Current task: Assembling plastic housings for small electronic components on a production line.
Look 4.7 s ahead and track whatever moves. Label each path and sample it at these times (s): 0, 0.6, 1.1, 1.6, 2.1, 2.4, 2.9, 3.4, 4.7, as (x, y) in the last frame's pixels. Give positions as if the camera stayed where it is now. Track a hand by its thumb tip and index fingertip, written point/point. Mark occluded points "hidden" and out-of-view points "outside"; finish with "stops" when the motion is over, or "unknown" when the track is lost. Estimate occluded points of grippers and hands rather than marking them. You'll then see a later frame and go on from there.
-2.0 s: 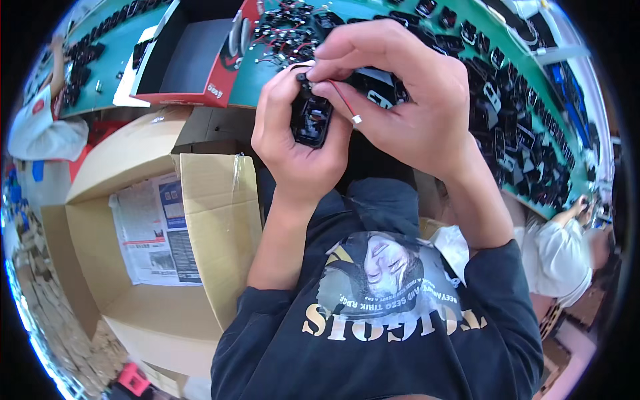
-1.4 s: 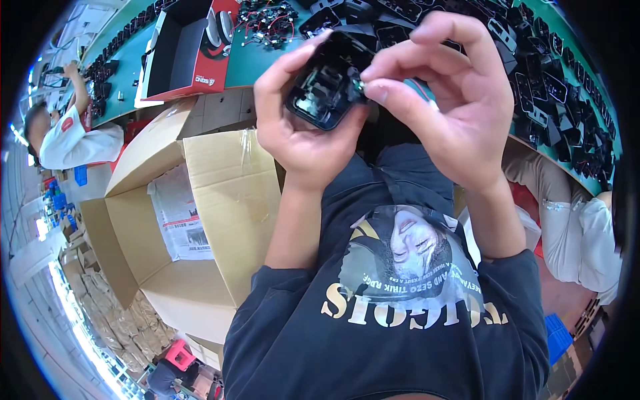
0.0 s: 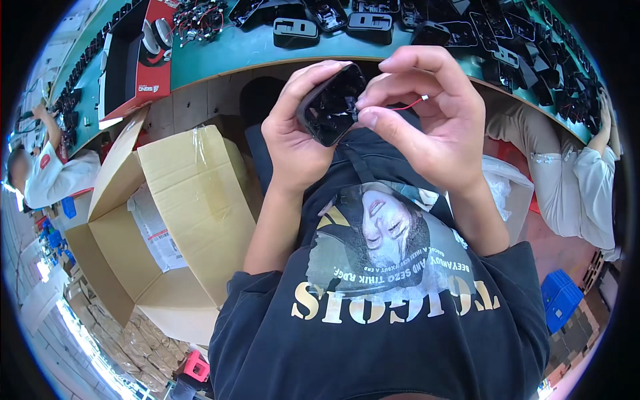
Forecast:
black plastic housing: (332, 104) (340, 129) (349, 143) (352, 182) (360, 165) (339, 154) (360, 123) (419, 98) (540, 14)
small circuit board with red wire: (358, 110) (356, 157) (369, 182) (396, 243) (384, 203) (358, 189) (369, 139) hidden hidden
left hand: (363, 121)/(337, 67) (382, 151)/(360, 87) (379, 151)/(358, 102) (386, 213)/(391, 145) (381, 168)/(381, 122) (345, 153)/(346, 116) (383, 155)/(349, 83) (428, 141)/(389, 51) (405, 82)/(410, 79)
right hand: (370, 121)/(380, 65) (379, 147)/(398, 112) (384, 191)/(421, 143) (413, 219)/(449, 233) (393, 207)/(436, 155) (368, 198)/(408, 155) (384, 146)/(397, 101) (429, 121)/(423, 62) (535, 20)/(537, 5)

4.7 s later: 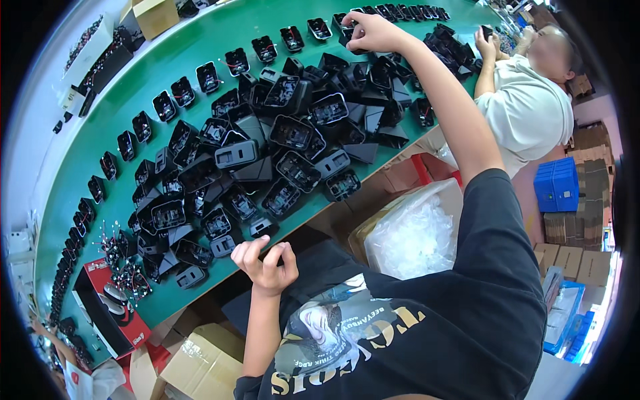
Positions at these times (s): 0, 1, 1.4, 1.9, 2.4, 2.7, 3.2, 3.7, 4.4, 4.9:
black plastic housing: (353, 32) (394, 41) hidden hidden hidden hidden hidden hidden hidden hidden
black plastic housing: hidden hidden (233, 287) (187, 306) (172, 285) (167, 282) (166, 291) (162, 333) (203, 362) (243, 333)
small circuit board with red wire: hidden hidden hidden hidden (136, 275) (140, 268) (135, 283) (168, 339) (215, 374) (228, 352)
left hand: (280, 246)/(280, 249) (284, 246)/(284, 251) (226, 287)/(227, 259) (181, 302)/(165, 290) (162, 285)/(139, 264) (157, 287)/(137, 259) (153, 296)/(142, 262) (186, 367)/(142, 299) (258, 388)/(170, 329) (179, 320)/(241, 307)
right hand: (353, 45)/(345, 24) (387, 42)/(390, 36) (262, 291)/(253, 292) (144, 253)/(140, 252) (136, 269)/(126, 266) (142, 261)/(126, 257) (137, 275)/(107, 260) (178, 328)/(136, 319) (227, 363)/(187, 361) (239, 338)/(224, 358)

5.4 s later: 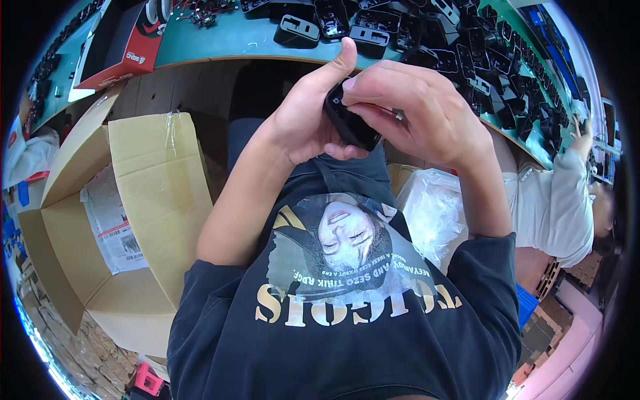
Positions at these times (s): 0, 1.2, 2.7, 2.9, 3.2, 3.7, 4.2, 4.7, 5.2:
black plastic housing: (352, 116) (399, 103) hidden hidden hidden hidden hidden hidden hidden
black plastic housing: (297, 31) (297, 31) (297, 31) (297, 31) (297, 31) (255, 67) (217, 55) (210, 50) (199, 38)
left hand: (334, 35)/(378, 107) (412, 147)/(390, 51) (329, 100)/(331, 84) (265, 66)/(260, 51) (309, 49)/(293, 24) (276, 70)/(247, 44) (234, 55)/(212, 27) (234, 55)/(213, 22) (173, 46)/(192, 20)
right hand: (365, 109)/(350, 93) (423, 145)/(415, 72) (520, 112)/(536, 114) (536, 134)/(545, 136) (523, 115)/(532, 120) (233, 18)/(230, 9) (236, 22)/(230, 11) (230, 20)/(223, 11) (243, 27)/(227, 15)

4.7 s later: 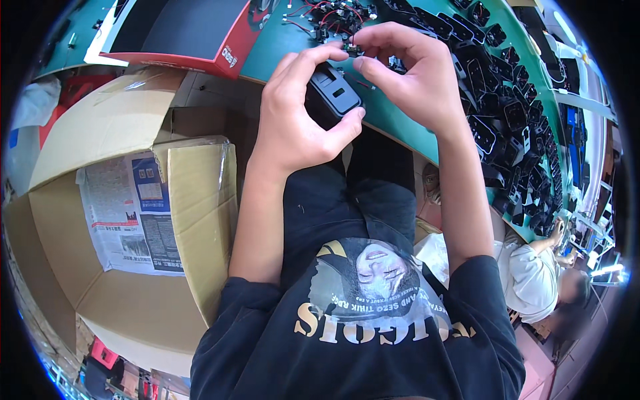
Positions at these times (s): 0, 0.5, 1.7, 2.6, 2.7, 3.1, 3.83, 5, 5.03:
black plastic housing: (332, 95) (370, 111) (477, 226) (395, 201) (399, 187) (416, 181) (404, 175) (397, 183) (396, 183)
small circuit board with red wire: (353, 49) (412, 118) hidden hidden hidden hidden hidden hidden hidden
newspaper sheet: (130, 215) (130, 215) (130, 215) (130, 215) (130, 215) (160, 222) (155, 236) (146, 227) (147, 227)
left hand: (353, 111)/(348, 58) (335, 102)/(355, 63) (461, 254)/(489, 190) (147, 218)/(148, 202) (174, 176)/(173, 159) (218, 149)/(219, 130) (225, 151)/(225, 133) (235, 146)/(232, 129) (237, 146)/(234, 129)
right hand: (363, 65)/(357, 46) (420, 133)/(425, 120) (460, 234)/(461, 217) (394, 218)/(368, 177) (403, 203)/(383, 168) (418, 189)/(413, 175) (404, 182)/(399, 171) (396, 190)/(392, 183) (396, 190)/(392, 183)

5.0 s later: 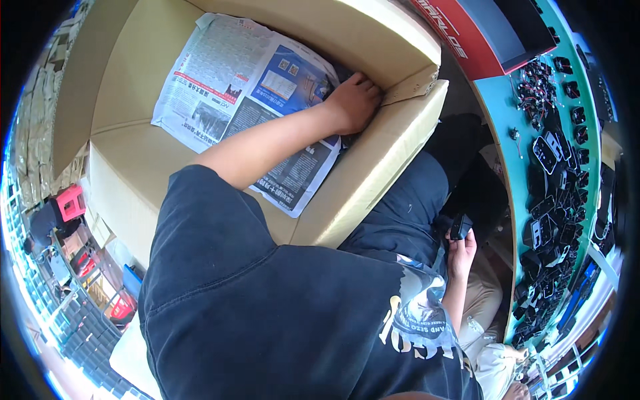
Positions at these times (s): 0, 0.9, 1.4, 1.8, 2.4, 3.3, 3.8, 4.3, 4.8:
newspaper sheet: (249, 110) (248, 118) (244, 118) (239, 116) (242, 119) (242, 112) (239, 115) (238, 116) (235, 112)
left hand: (371, 111)/(377, 96) (365, 105)/(373, 88) (362, 108)/(363, 101) (369, 106)/(366, 102) (361, 104)/(360, 98) (359, 110)/(355, 96) (370, 108)/(361, 99) (370, 107)/(364, 95) (365, 125)/(361, 108)

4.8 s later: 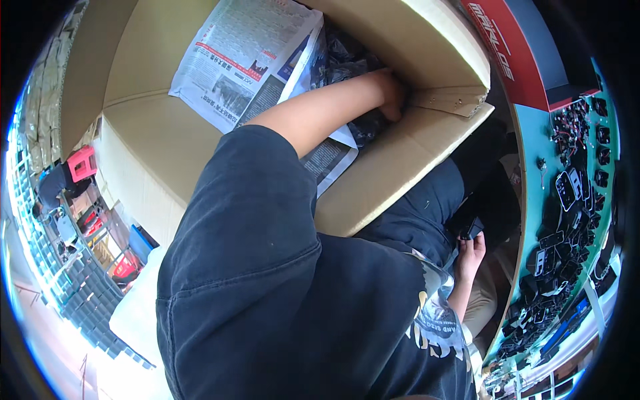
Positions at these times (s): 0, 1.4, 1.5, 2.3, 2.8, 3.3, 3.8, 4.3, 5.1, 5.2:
black plastic housing: (472, 229) (470, 258) (473, 265) (506, 332) (487, 330) (504, 337) hidden hidden hidden hidden
newspaper sheet: (260, 85) hidden hidden (289, 80) stops
black plastic housing: hidden hidden hidden (536, 268) (536, 268) (536, 268) (536, 268) (535, 253) (533, 259) (531, 261)
left hand: (393, 117)/(392, 98) (366, 112)/(373, 79) (360, 96)/(367, 66) (481, 339)/(524, 327) (473, 335)/(502, 336) (474, 298)/(482, 303) (478, 262)/(489, 265) (505, 243)/(513, 247) (508, 251)/(514, 243) (510, 255)/(517, 246)
right hand: (466, 234)/(467, 229) (462, 257)/(469, 256) (464, 264)/(472, 264) (497, 328)/(509, 327) (477, 334)/(488, 325) (501, 335)/(499, 335) (500, 332)/(497, 334) (520, 254)/(535, 251) (528, 260)/(539, 251) (526, 263)/(537, 253)

